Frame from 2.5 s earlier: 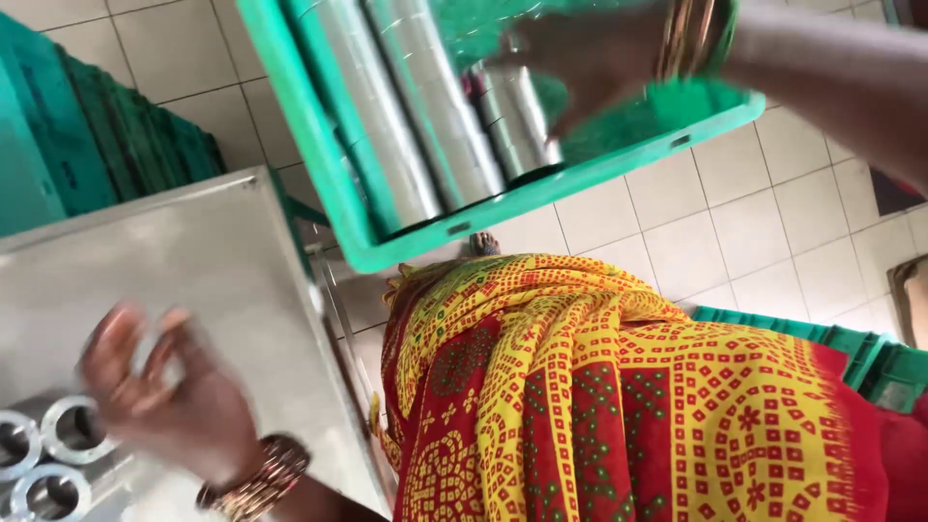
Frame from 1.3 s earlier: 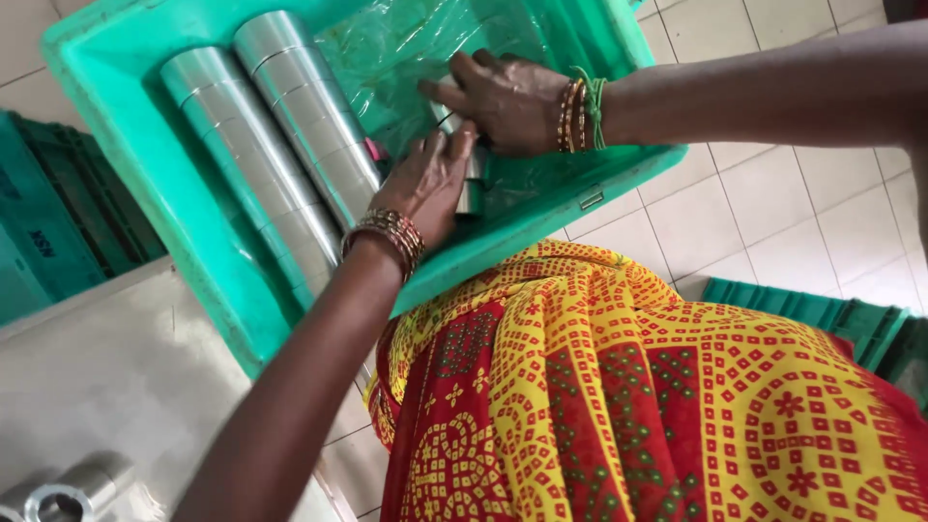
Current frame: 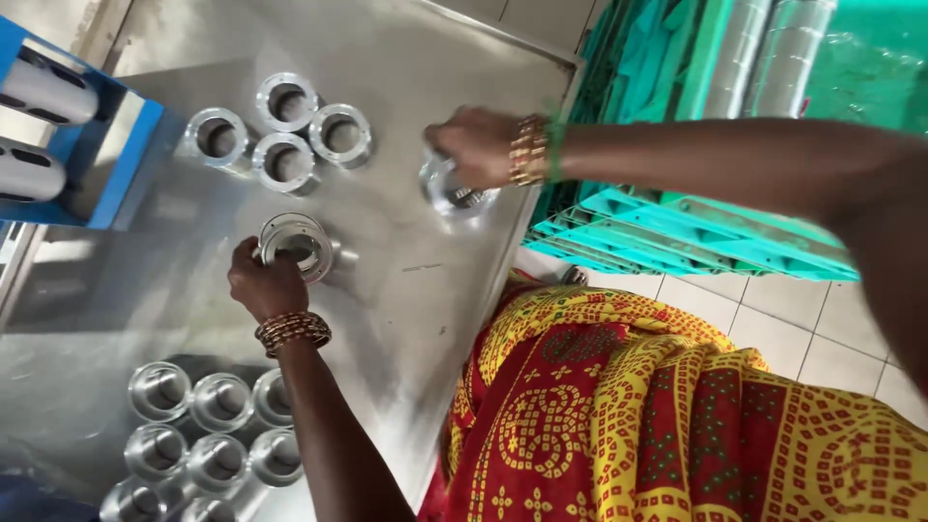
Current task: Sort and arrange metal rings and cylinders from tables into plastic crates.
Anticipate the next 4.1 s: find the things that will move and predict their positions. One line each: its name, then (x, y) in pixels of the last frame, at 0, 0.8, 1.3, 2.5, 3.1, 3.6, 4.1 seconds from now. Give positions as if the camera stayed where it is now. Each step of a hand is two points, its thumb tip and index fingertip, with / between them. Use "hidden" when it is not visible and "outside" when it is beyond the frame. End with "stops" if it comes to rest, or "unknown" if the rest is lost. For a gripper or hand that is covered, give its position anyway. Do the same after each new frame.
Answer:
pink paper slip: hidden hidden hidden (764, 55) (330, 311) outside hidden
steel ring: (294, 249) (220, 206) stops
steel ring: (294, 244) (315, 201) (259, 210) (325, 264) stops
steel ring: (458, 191) (398, 221) stops
steel ring: (454, 177) (429, 112) (403, 174) stops
left hand: (280, 254)/(259, 239) (305, 203)/(280, 208) (278, 217)/(222, 204) (466, 206)/(445, 190) (295, 336)/(294, 324) outside (236, 364)/(241, 359)
right hand: (469, 166)/(455, 152) (437, 116)/(433, 96) unknown

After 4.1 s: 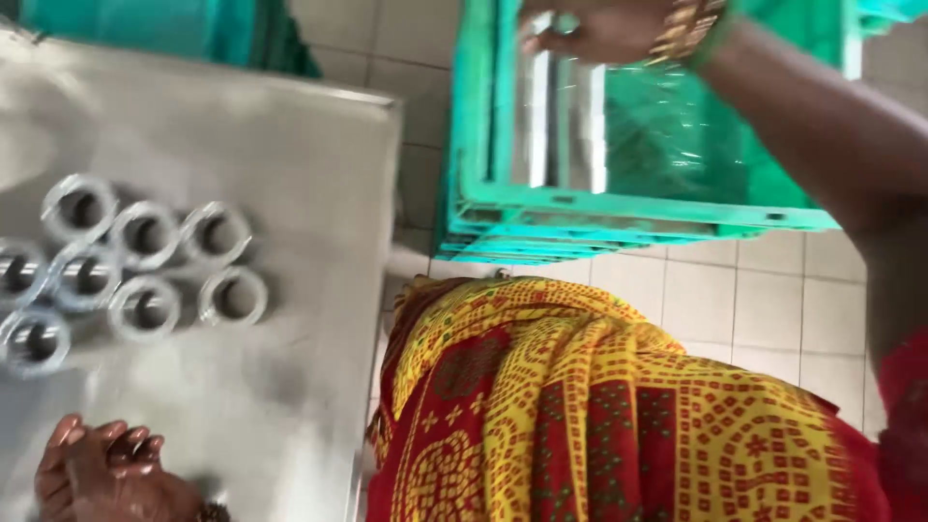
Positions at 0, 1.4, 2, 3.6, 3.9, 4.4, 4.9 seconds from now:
steel ring: hidden (566, 184) hidden (44, 487) outside outside outside
steel ring: hidden (581, 155) hidden (13, 507) (56, 515) outside outside
steel ring: hidden (591, 125) (592, 110) (305, 292) (78, 475) (132, 426) outside
steel ring: hidden (590, 100) (594, 79) (316, 254) (93, 432) (161, 391) (73, 490)
left hand: (97, 434)/(104, 428) (559, 218)/(552, 111) (587, 146)/(581, 116) (25, 495)/(18, 499) (60, 496)/(39, 489) (3, 446)/outside (161, 467)/(120, 424)

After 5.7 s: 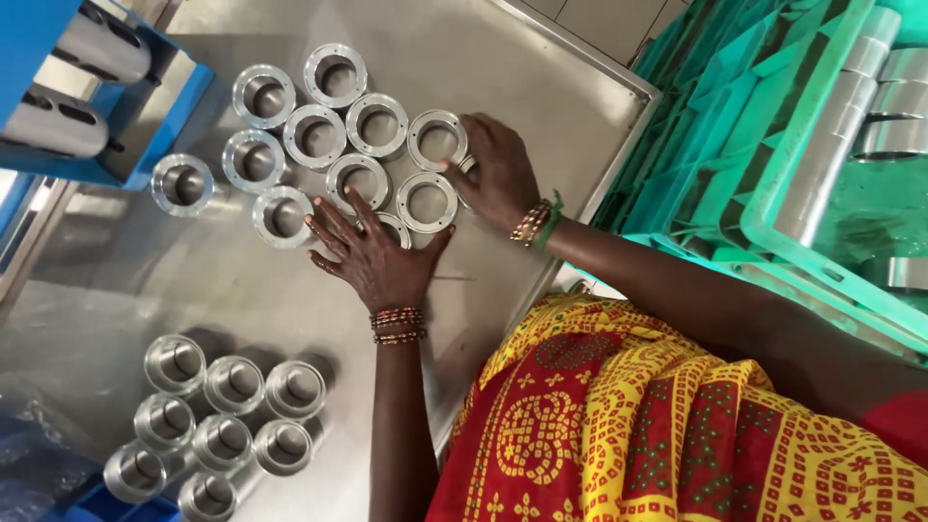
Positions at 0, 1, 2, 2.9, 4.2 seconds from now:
steel ring: (426, 202) hidden hidden (371, 163) (371, 163)
steel ring: (384, 233) hidden hidden (350, 228) (350, 228)
steel ring: (470, 170) hidden hidden (426, 141) (426, 141)
steel ring: hidden hidden hidden outside (307, 299)
steel ring: hidden hidden hidden outside (354, 342)
steel ring: hidden hidden (881, 129) outside (425, 242)
steel ring: hidden hidden hidden outside (471, 238)
left hand: (450, 229)/(340, 183) (390, 179)/(288, 156) (854, 52)/outside (880, 31)/outside (341, 347)/(273, 347)
right hand: (447, 154)/(464, 119) outside (902, 119)/(895, 92) outside (473, 230)/(446, 205)

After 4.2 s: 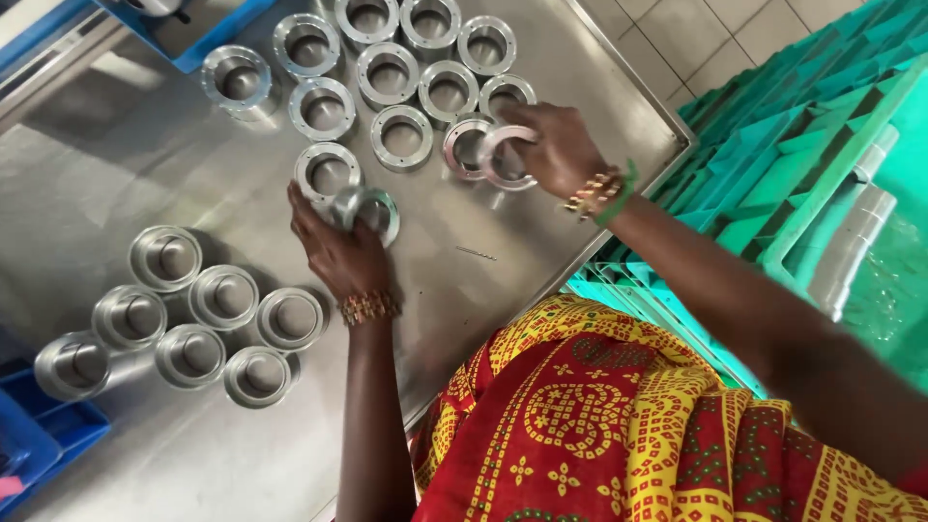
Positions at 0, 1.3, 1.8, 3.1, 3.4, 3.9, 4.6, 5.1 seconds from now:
steel ring: (328, 173) (338, 163) (339, 153) stops
steel ring: (368, 218) (420, 164) hidden hidden hidden hidden (418, 121) (418, 121)
steel ring: (468, 148) (472, 152) (472, 141) hidden hidden hidden (455, 90) (455, 90)
steel ring: (510, 157) (506, 114) (514, 98) hidden hidden hidden (495, 56) (495, 56)
steel ring: hidden hidden hidden (909, 203) (909, 203) (902, 201) outside (472, 207)
steel ring: hidden hidden hidden outside outside (890, 170) outside (576, 129)
left hand: (350, 222)/(294, 185) (488, 163)/(400, 115) (482, 143)/(404, 115) outside/(922, 189) (901, 267)/(893, 203) (880, 279)/(884, 205) outside (455, 198)/(446, 204)
right hand: (514, 151)/(501, 118) (474, 119)/(490, 55) (529, 94)/(528, 52) (900, 264)/(903, 216) outside (891, 198)/(854, 146) outside (548, 90)/(565, 105)

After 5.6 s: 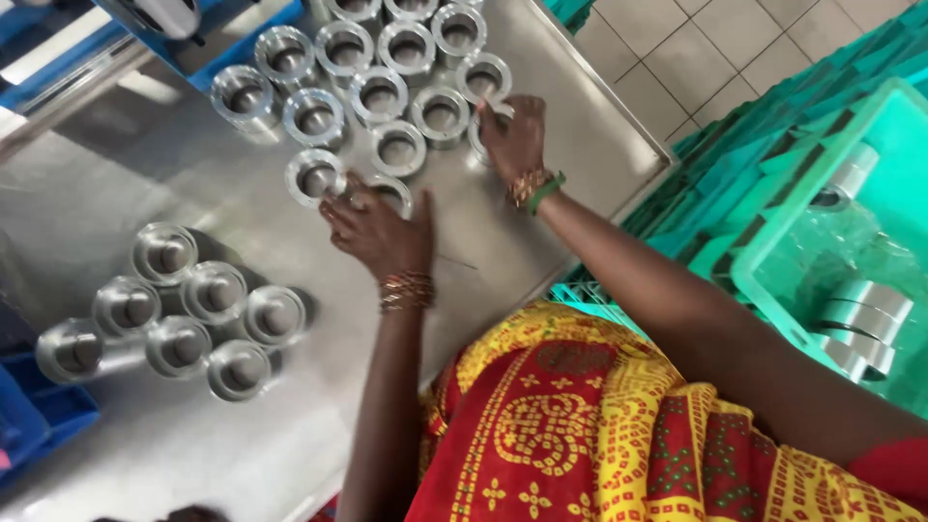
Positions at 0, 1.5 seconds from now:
steel ring: (877, 302) (823, 362)
left hand: (419, 190)/(344, 180) (403, 202)/(387, 171)
right hand: (482, 105)/(505, 103) (805, 391)/(796, 327)

